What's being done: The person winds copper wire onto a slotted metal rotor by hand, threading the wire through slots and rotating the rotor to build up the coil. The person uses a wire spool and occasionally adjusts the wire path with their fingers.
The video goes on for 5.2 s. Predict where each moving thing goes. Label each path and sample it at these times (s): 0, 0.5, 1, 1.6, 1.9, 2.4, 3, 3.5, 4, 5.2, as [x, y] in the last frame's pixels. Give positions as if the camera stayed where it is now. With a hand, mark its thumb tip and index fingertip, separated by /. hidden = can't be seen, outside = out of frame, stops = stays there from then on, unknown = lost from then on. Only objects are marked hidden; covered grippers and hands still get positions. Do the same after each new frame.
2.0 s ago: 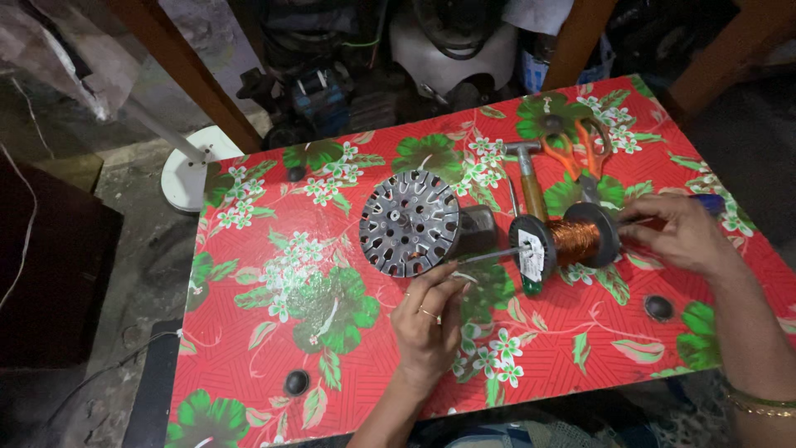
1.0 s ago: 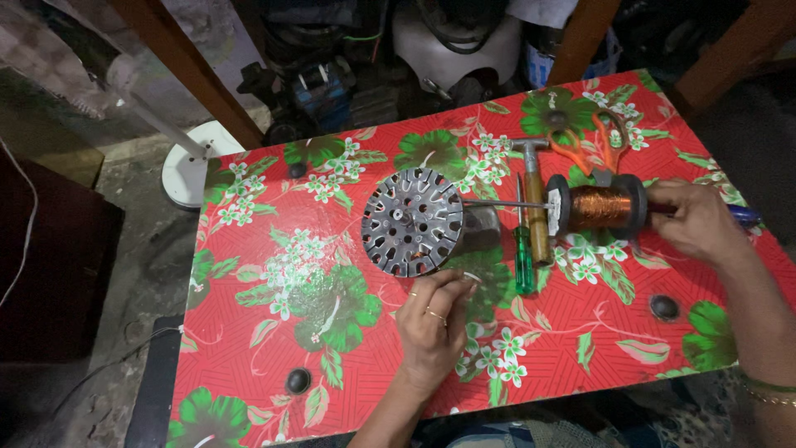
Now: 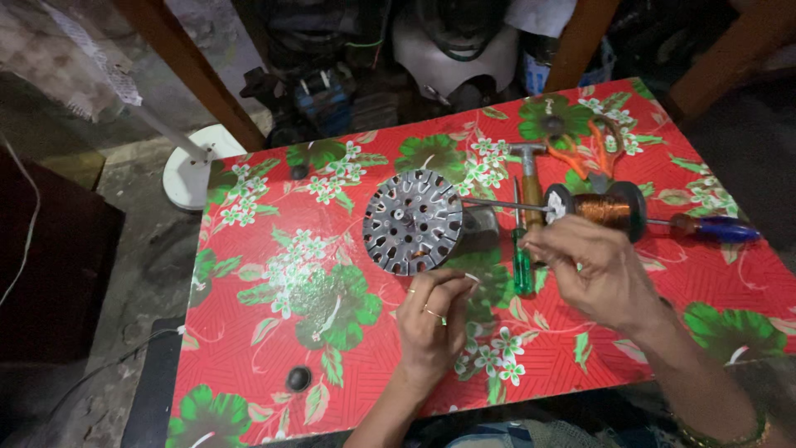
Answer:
left hand: [466, 288]/[465, 281] [448, 272]/[440, 272] [465, 313]/[474, 302] [462, 313]/[469, 302] [460, 290]/[467, 281] [456, 259]/[460, 251] [438, 216]/[436, 219] [432, 223]/[431, 221] [410, 248]/[421, 220] [416, 276]/[429, 245]
right hand: [550, 253]/[530, 238] [517, 257]/[505, 243] [486, 304]/[451, 267] [472, 303]/[453, 270] [476, 283]/[465, 255] [472, 264]/[465, 251] [469, 249]/[464, 243] [465, 250]/[467, 249] [470, 267]/[471, 258] [491, 268]/[482, 257]

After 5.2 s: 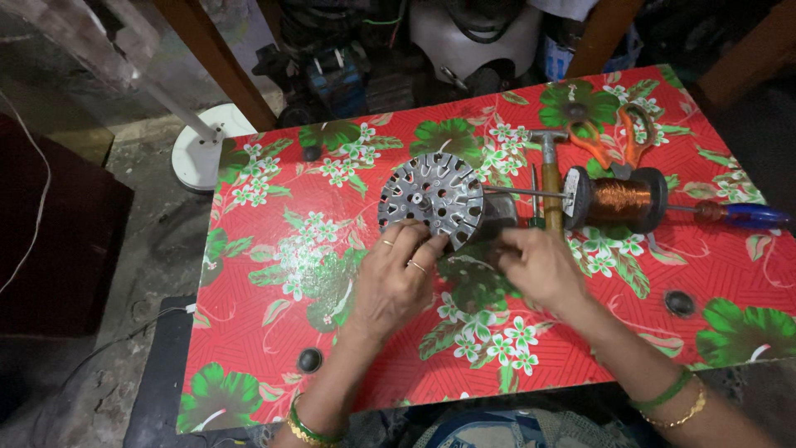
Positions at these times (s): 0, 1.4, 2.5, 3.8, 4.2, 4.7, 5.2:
spool of copper wire: [617, 199] [617, 199] [617, 199] [617, 199] [604, 184] [607, 198] [560, 124]
long blue-handled screwdriver: [648, 205] [648, 205] [648, 205] [648, 205] [648, 205] [659, 210] [746, 184]
left hand: [427, 262]/[442, 232] [474, 225]/[483, 200] [473, 211]/[470, 206] [545, 310]/[565, 247] [553, 283]/[545, 254] [564, 211]/[559, 164] [532, 157]/[492, 118]
right hand: [502, 257]/[493, 246] [487, 225]/[488, 217] [549, 235]/[549, 234] [592, 279]/[583, 237] [644, 191]/[655, 165] [645, 212]/[639, 185] [751, 188]/[748, 185]

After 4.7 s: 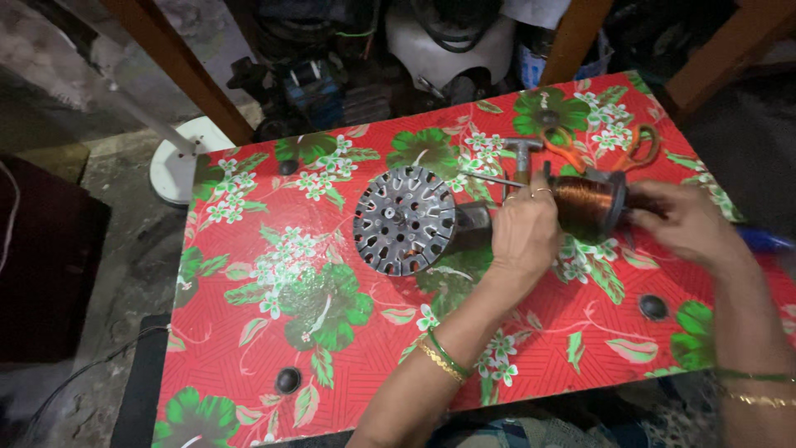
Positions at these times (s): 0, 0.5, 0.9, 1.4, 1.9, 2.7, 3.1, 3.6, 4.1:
spool of copper wire: [582, 204] [529, 136] [579, 191] [574, 195] [560, 174] [573, 150] [556, 163] [533, 183] [390, 123]
long blue-handled screwdriver: [632, 214] [715, 185] [606, 210] stops
left hand: [544, 216]/[537, 170] [509, 165]/[468, 127] [533, 209]/[521, 190] [539, 216]/[540, 200] [422, 267]/[449, 281] [554, 227]/[524, 196] [511, 162]/[504, 139] [506, 165]/[496, 123] [350, 126]/[317, 98]
right hand: [623, 214]/[615, 188] [722, 188]/[719, 185] [594, 210]/[602, 192] [550, 227]/[560, 174] [562, 205]/[540, 159] [558, 186]/[555, 124] [545, 200]/[528, 122] [593, 130]/[584, 141] [686, 117]/[696, 134]

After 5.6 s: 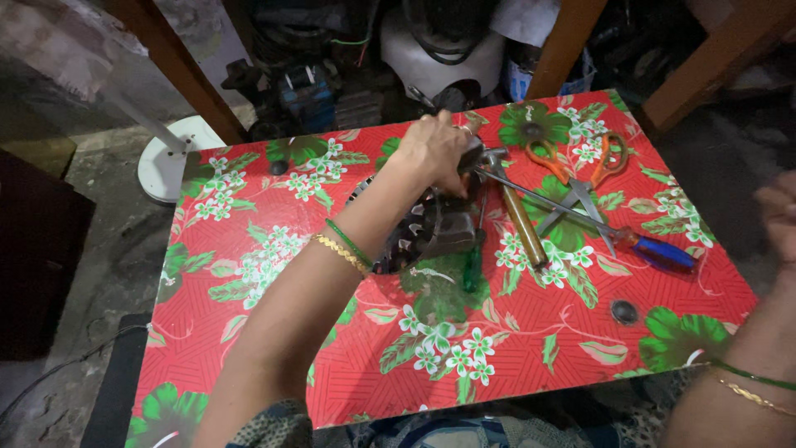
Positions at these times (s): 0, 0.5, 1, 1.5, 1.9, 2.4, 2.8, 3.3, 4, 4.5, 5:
left hand: [464, 195]/[476, 117] [430, 184]/[421, 146] [387, 217]/[369, 187] [387, 214]/[367, 190] [429, 233]/[413, 220] [426, 222]/[417, 219] [410, 226]/[400, 224] [417, 222]/[405, 224] [422, 224]/[410, 221] stops
right hand: [775, 175]/[774, 186] [603, 207]/[609, 190] [455, 256]/[458, 256] [446, 266]/[442, 260] [444, 253]/[438, 246] [440, 249]/[436, 241] [438, 250]/[433, 246] [443, 254]/[438, 251] [461, 210]/[464, 217] [459, 206]/[465, 212] [430, 210]/[441, 214]

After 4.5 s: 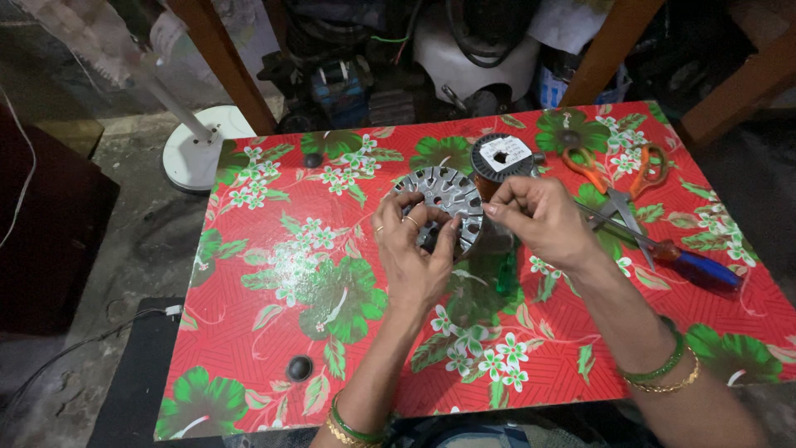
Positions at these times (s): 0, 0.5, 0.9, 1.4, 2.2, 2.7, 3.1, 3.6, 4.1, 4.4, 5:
left hand: [456, 224]/[444, 220] [456, 226]/[444, 223] [453, 231]/[438, 214] [449, 232]/[445, 213] [456, 237]/[455, 223] [450, 239]/[457, 228] [452, 242]/[451, 230] [455, 244]/[453, 229] [466, 231]/[462, 211] [476, 235]/[448, 196] [485, 261]/[423, 183]
right hand: [488, 209]/[493, 216] [459, 212]/[469, 217] [455, 215]/[466, 218] [443, 229]/[454, 230] [478, 269]/[479, 265] [484, 266]/[485, 261] [482, 259]/[478, 250] [494, 226]/[496, 225] [497, 209]/[499, 211] [488, 203]/[493, 206] [475, 191]/[484, 194]

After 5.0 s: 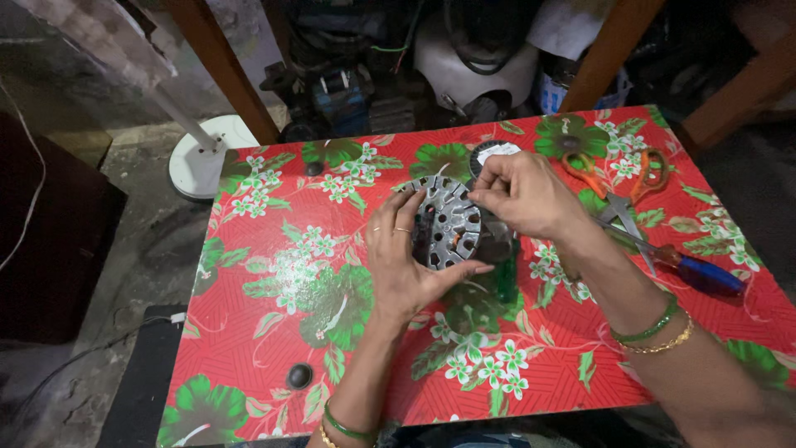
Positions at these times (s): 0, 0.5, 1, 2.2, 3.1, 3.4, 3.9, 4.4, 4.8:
left hand: [485, 267]/[422, 190] [477, 248]/[418, 201] [479, 249]/[459, 204] [477, 252]/[460, 219] [479, 252]/[462, 212] [481, 250]/[465, 215] [480, 253]/[461, 219] [480, 255]/[432, 202] [478, 256]/[459, 216]
right hand: [475, 197]/[484, 200] [450, 213]/[461, 212] [478, 220]/[472, 217] [488, 232]/[489, 224] [476, 194]/[485, 202] [478, 186]/[485, 197] [470, 198]/[481, 206] [454, 220]/[456, 211] [477, 244]/[472, 231]

